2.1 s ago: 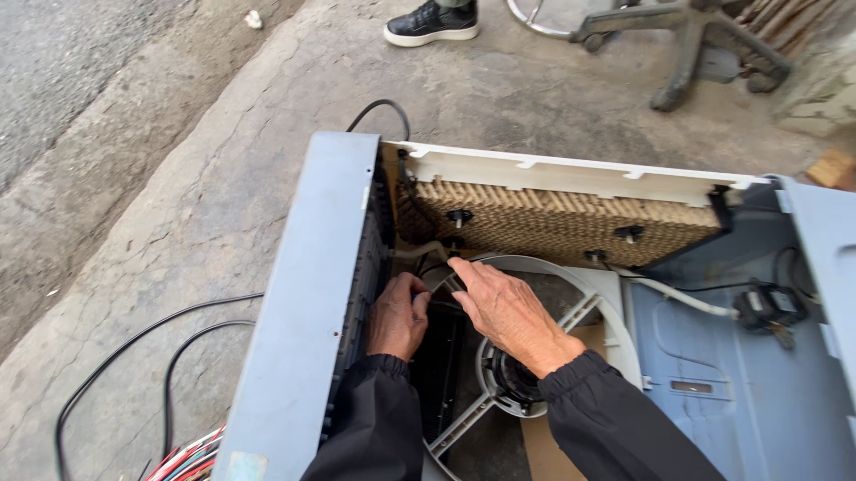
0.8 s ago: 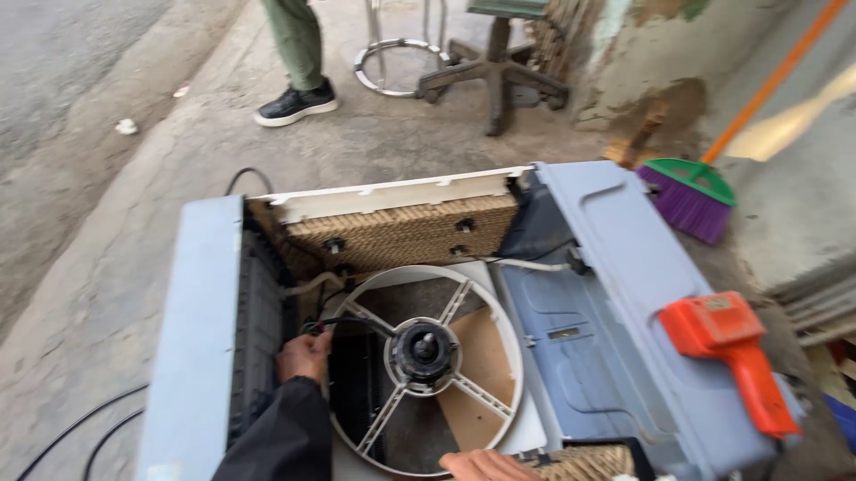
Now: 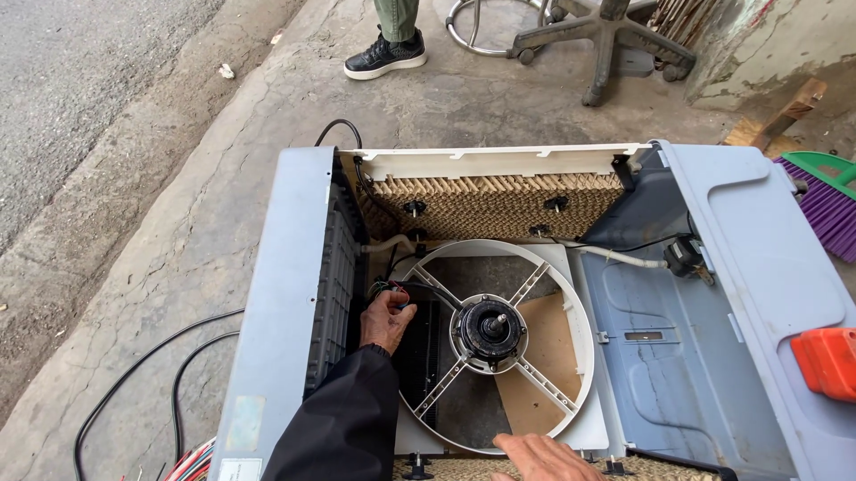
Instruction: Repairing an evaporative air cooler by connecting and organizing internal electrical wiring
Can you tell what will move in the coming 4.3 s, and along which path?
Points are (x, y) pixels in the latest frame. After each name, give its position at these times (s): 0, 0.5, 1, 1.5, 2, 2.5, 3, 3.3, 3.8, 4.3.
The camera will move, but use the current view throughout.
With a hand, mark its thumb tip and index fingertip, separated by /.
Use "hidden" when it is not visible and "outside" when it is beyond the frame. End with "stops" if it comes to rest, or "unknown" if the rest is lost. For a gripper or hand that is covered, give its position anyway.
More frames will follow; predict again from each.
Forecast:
black motor cable with multicolored wire ends: (389, 289) (390, 289) (388, 286) (382, 282) (380, 286) (381, 286) (390, 283) (389, 287) (387, 288) (365, 310)
left hand: (413, 307)/(407, 303) (407, 304)/(403, 306) (405, 306)/(403, 299) (380, 277)/(381, 285) (380, 266)/(379, 266) (373, 261)/(377, 266) (396, 280)/(400, 283) (412, 295)/(409, 296) (396, 293)/(400, 299) (357, 250)/(361, 228)
right hand: (492, 474)/(494, 440) (489, 476)/(496, 448) outside/(487, 450) outside/(487, 456) outside/(493, 478) outside/(503, 474) outside/(498, 467) outside/(503, 465) (419, 377)/(420, 359) (622, 463)/(610, 442)

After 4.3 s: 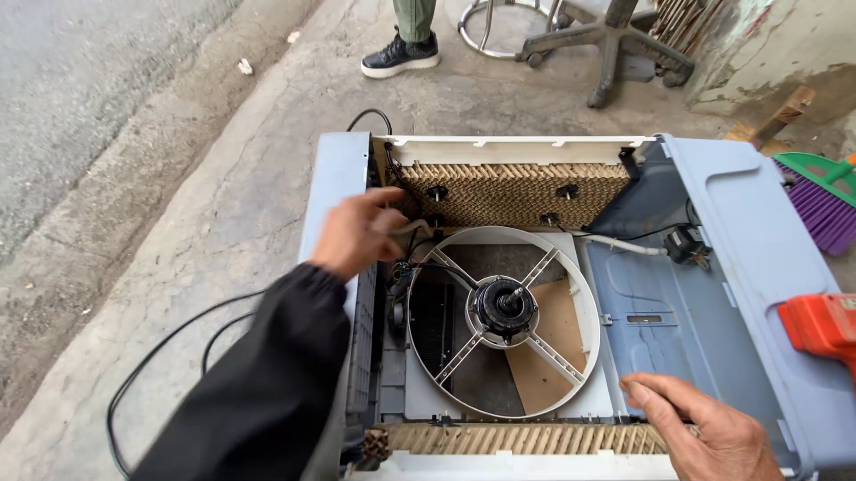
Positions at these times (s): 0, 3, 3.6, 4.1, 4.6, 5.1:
left hand: (398, 217)/(399, 200) (216, 399)/(227, 401) unknown

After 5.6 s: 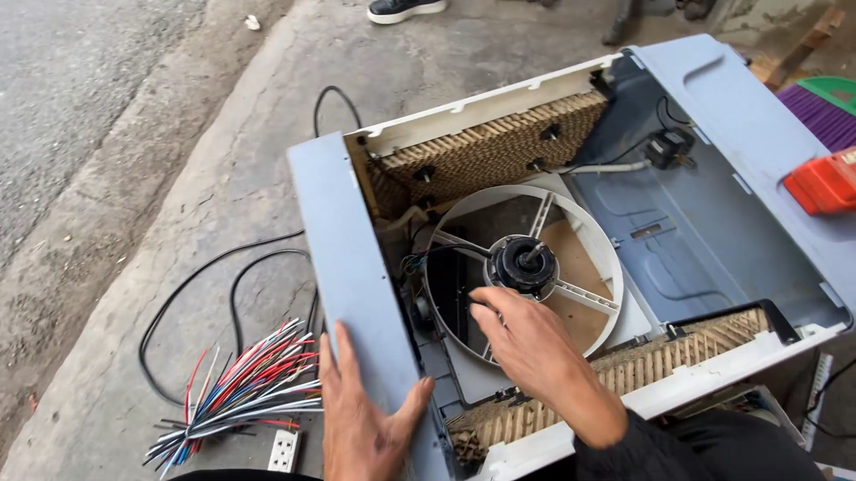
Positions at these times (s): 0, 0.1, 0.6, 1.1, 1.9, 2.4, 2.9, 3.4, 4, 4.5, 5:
left hand: (428, 385)/(334, 325) (427, 391)/(334, 329) (368, 205)/(364, 180) (402, 179)/(416, 166) stops
right hand: (477, 309)/(468, 303) (470, 285)/(471, 302) (426, 274)/(420, 262) (421, 259)/(418, 250) (436, 271)/(430, 264) (440, 273)/(433, 268) (440, 266)/(434, 258) (443, 264)/(437, 258) (441, 272)/(433, 265) (415, 269)/(414, 267) (418, 269)/(418, 266)

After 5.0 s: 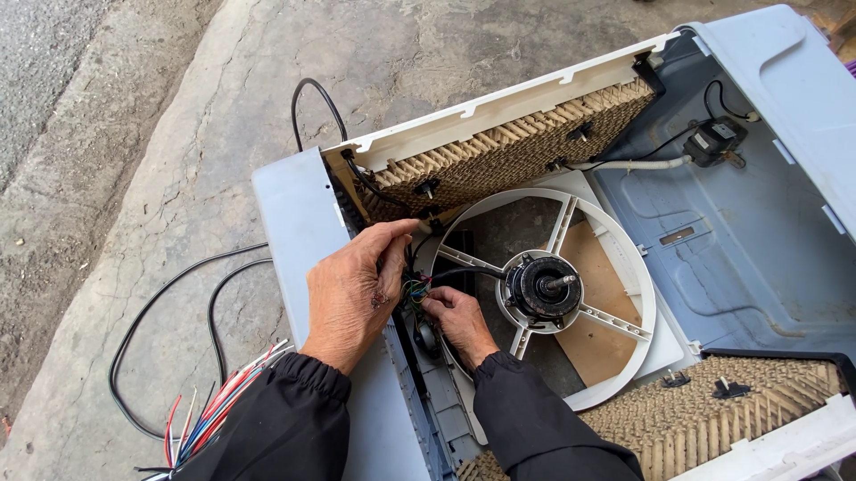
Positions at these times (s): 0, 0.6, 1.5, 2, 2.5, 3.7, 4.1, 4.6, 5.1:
black motor cable with multicolored wire ends: (417, 286) (417, 289) (418, 290) (419, 292) (419, 292) (441, 277) (419, 288) (419, 287) (413, 292)
left hand: (400, 236)/(420, 224) (401, 235)/(421, 224) (401, 235)/(423, 223) (402, 235)/(422, 224) (403, 234)/(422, 222) (450, 288)/(459, 285) (412, 315)/(410, 314) (431, 293)/(439, 297) (424, 296)/(428, 300)
right hand: (421, 302)/(419, 296) (431, 304)/(424, 297) (441, 302)/(431, 293) (440, 295)/(431, 294) (440, 301)/(430, 292) (438, 298)/(430, 291) (443, 292)/(431, 287) (444, 297)/(433, 288) (432, 295)/(424, 293)

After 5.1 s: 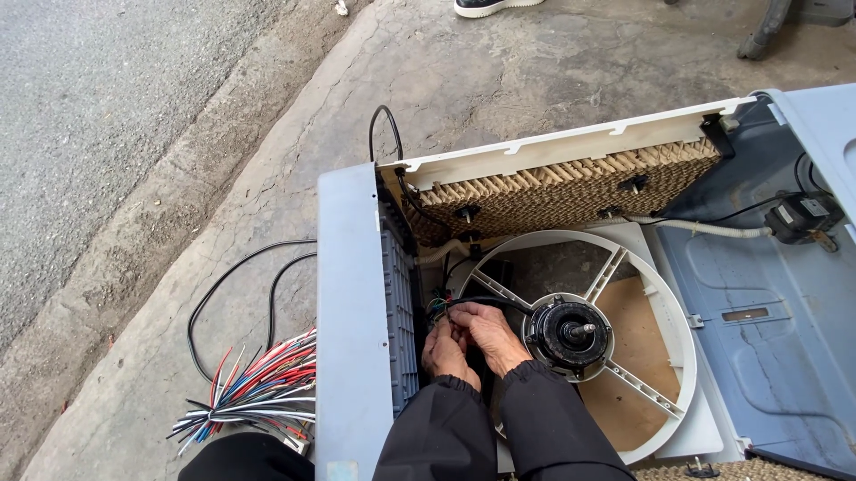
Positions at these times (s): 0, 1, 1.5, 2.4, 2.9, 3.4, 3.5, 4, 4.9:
left hand: (450, 316)/(454, 320) (449, 313)/(453, 315) (442, 312)/(446, 313) (436, 312)/(441, 309) (433, 311)/(439, 307) (433, 313)/(441, 308) (435, 314)/(444, 309) (442, 319)/(457, 310) (454, 327)/(455, 315)
right hand: (453, 314)/(447, 311) (454, 309)/(451, 319) (457, 311)/(451, 308) (456, 314)/(449, 314) (457, 315)/(448, 316) (462, 299)/(458, 302) (460, 300)/(453, 297) (458, 309)/(450, 303) (460, 311)/(463, 321)

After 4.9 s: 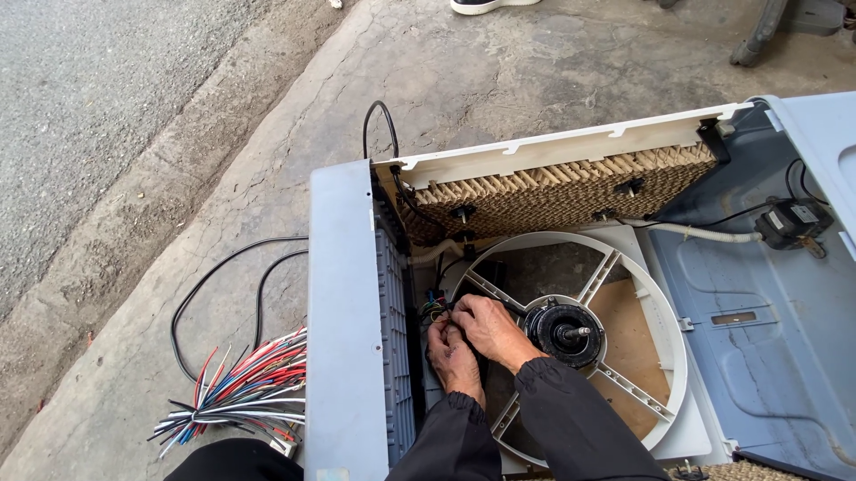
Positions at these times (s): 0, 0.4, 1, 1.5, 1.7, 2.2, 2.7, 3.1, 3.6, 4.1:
right hand: (457, 313)/(460, 323) (458, 309)/(459, 321) (469, 324)/(466, 321) (467, 328)/(463, 318) (470, 322)/(466, 321) (469, 324)/(463, 322) (474, 318)/(466, 320) (468, 319)/(472, 321) stops

